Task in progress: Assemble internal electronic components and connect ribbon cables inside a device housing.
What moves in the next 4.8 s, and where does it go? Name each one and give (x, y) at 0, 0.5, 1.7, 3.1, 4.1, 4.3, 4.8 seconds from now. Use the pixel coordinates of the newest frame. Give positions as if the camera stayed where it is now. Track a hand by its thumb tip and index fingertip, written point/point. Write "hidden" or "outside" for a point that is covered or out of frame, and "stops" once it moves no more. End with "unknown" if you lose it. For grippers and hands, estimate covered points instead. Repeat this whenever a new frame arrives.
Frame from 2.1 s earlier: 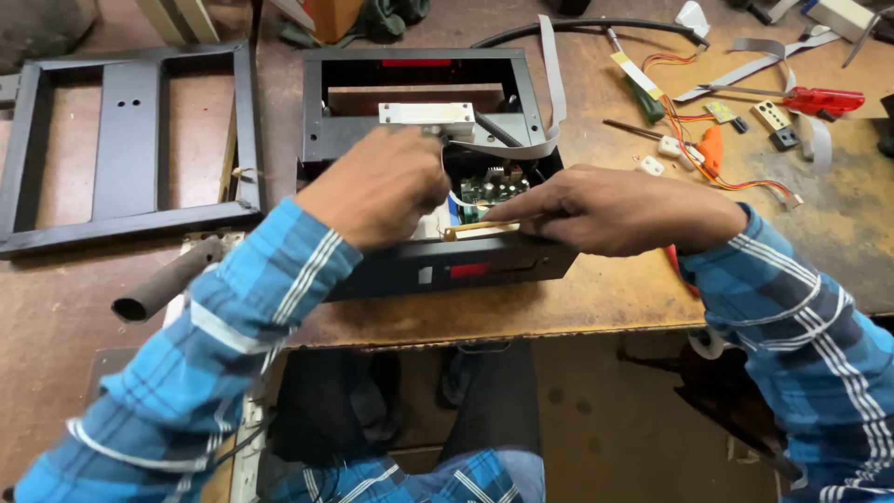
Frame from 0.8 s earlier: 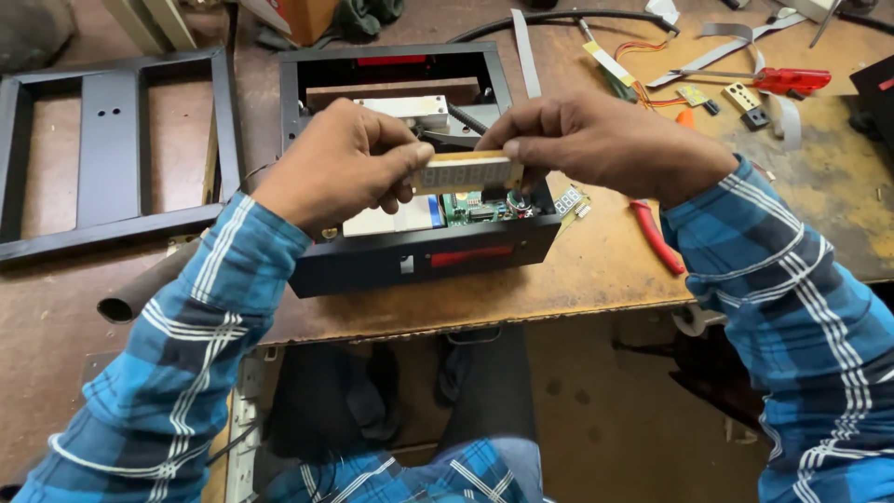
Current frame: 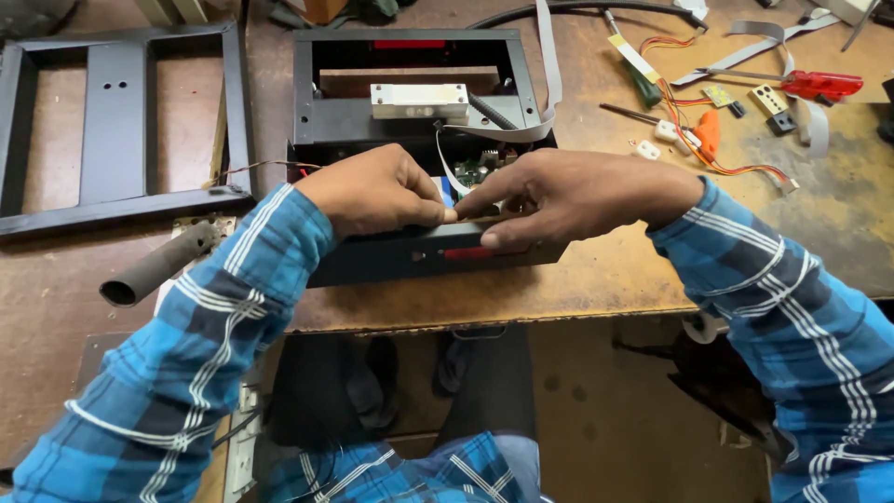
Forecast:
black metal device housing: (422, 154) (422, 154) (419, 148) (433, 140) (429, 129) stops
LED display circuit board: (475, 218) hidden hidden (456, 274) stops
grey ribbon cable: (550, 101) (554, 102) (531, 69) (549, 183) (562, 161) stops
left hand: (449, 219)/(444, 227) (433, 256)/(433, 229) (430, 256)/(423, 228) (414, 288)/(402, 298) (413, 275)/(396, 294) stops
right hand: (489, 244)/(459, 218) (472, 264)/(452, 227) (475, 225)/(437, 227) (474, 283)/(459, 264) (480, 274)/(447, 260) stops

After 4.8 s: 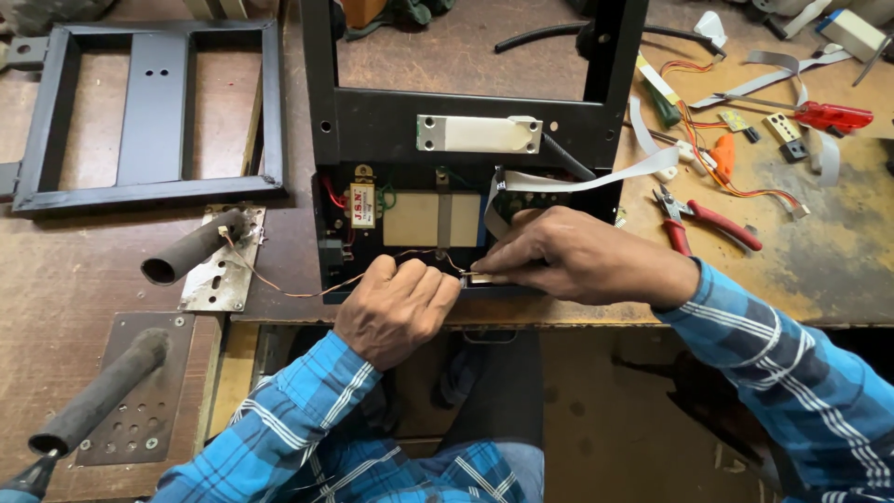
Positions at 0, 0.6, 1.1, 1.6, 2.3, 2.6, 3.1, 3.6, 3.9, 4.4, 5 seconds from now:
black metal device housing: (471, 142) (470, 144) (473, 144) (464, 139) (484, 157) (475, 158) (468, 161) (466, 163) (460, 162) (454, 163) (447, 164)
LED display circuit board: (486, 278) (487, 280) (491, 279) (483, 270) (491, 288) (514, 281) (514, 281) (514, 281) (546, 279) hidden hidden
grey ribbon cable: (598, 182) (594, 185) (592, 187) (582, 173) (586, 215) (578, 207) (584, 305) stops
left hand: (444, 280)/(428, 293) (442, 282)/(427, 298) (446, 283)/(428, 297) (441, 280)/(429, 283) (442, 293)/(432, 296) (440, 294)/(433, 296) (442, 288)/(436, 286) (432, 300)/(447, 267) (513, 317)/(516, 268) (527, 317)/(526, 296) (524, 313)/(532, 297)
right hand: (511, 284)/(479, 270) (514, 285)/(476, 272) (521, 284)/(478, 276) (504, 268)/(471, 247) (519, 299)/(472, 281) (596, 278)/(557, 245) (639, 187)/(631, 142) (651, 169)/(608, 188) (640, 168)/(606, 194) (643, 171)/(607, 149) (636, 167)/(600, 162)

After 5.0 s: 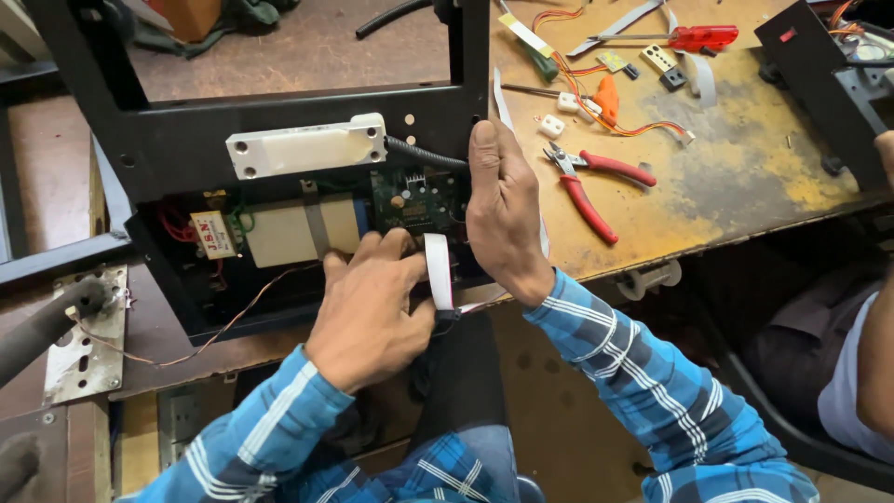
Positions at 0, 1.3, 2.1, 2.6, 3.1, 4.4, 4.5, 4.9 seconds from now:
black metal device housing: (293, 168) (278, 159) (287, 170) (300, 152) (307, 149) (291, 148) (306, 140) (276, 165)
grey ribbon cable: (440, 277) (440, 277) (440, 277) (420, 259) (437, 218) hidden hidden hidden
left hand: (426, 303)/(433, 284) (425, 289)/(442, 274) (407, 319)/(424, 297) (411, 273)/(408, 266) (406, 245)/(419, 221) (400, 223)/(413, 211) (400, 221)/(416, 208) (407, 231)/(404, 182)
right hand: (484, 129)/(460, 130) (466, 126)/(447, 115) (470, 132)/(448, 118) (441, 99)/(433, 123) (428, 92)/(431, 133) (457, 230)/(458, 189) (448, 228)/(450, 183) (431, 242)/(411, 210)

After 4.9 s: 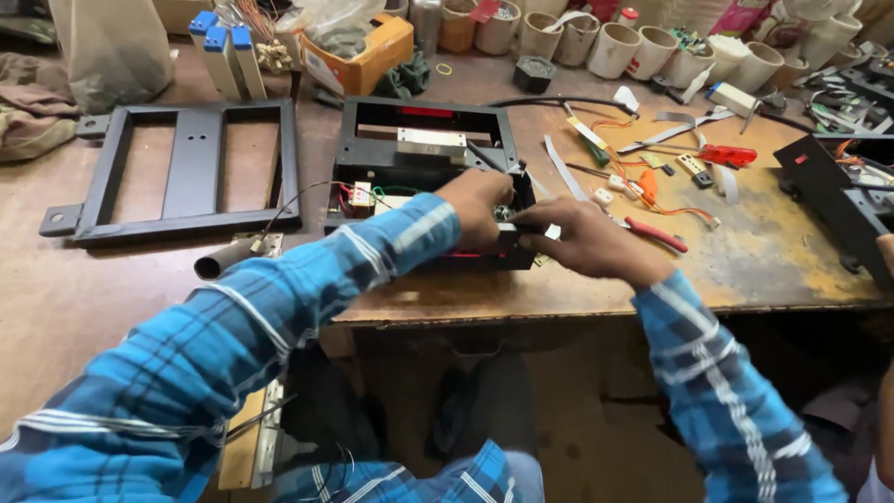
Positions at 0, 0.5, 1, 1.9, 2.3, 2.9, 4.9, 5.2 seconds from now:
left hand: (502, 241)/(504, 207) (446, 243)/(449, 233) (435, 241)/(448, 226) (443, 243)/(443, 221) (462, 248)/(450, 226) (499, 264)/(496, 223) unknown
right hand: (525, 246)/(511, 223) (522, 250)/(514, 229) (521, 249)/(518, 231) (522, 245)/(518, 234) (520, 238)/(514, 230) (525, 233)/(516, 221) (615, 27)/(636, 29) unknown

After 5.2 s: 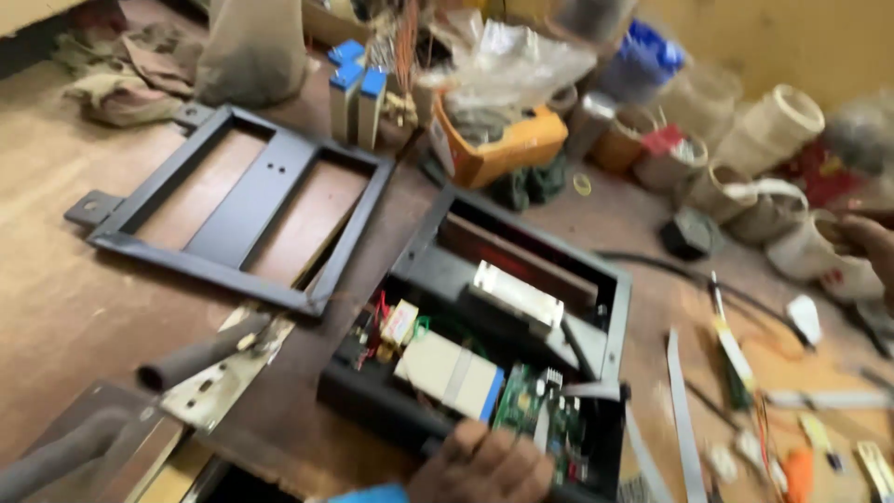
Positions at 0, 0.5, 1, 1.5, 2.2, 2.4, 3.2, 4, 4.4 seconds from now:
black metal device housing: (486, 349) (471, 383) (470, 390) (469, 383) (465, 395) (465, 395) (468, 393) (481, 388) (481, 387)
left hand: (525, 491)/(535, 456) outside outside outside/(482, 499) outside outside outside outside outside

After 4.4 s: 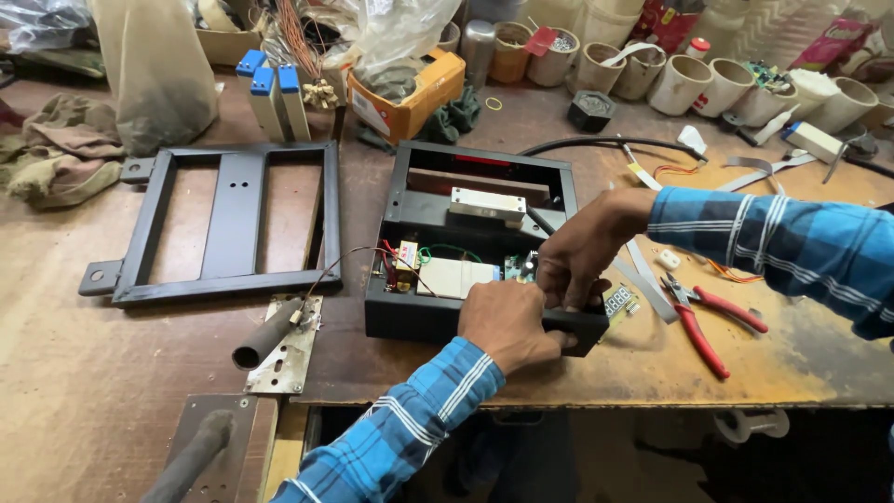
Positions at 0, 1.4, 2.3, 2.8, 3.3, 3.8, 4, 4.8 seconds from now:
right hand: (572, 319)/(570, 324) (565, 321)/(567, 325) (575, 321)/(566, 326) (567, 323)/(564, 332) (572, 326)/(563, 336) (568, 318)/(573, 312) (570, 308)/(554, 314) (553, 321)/(551, 323)

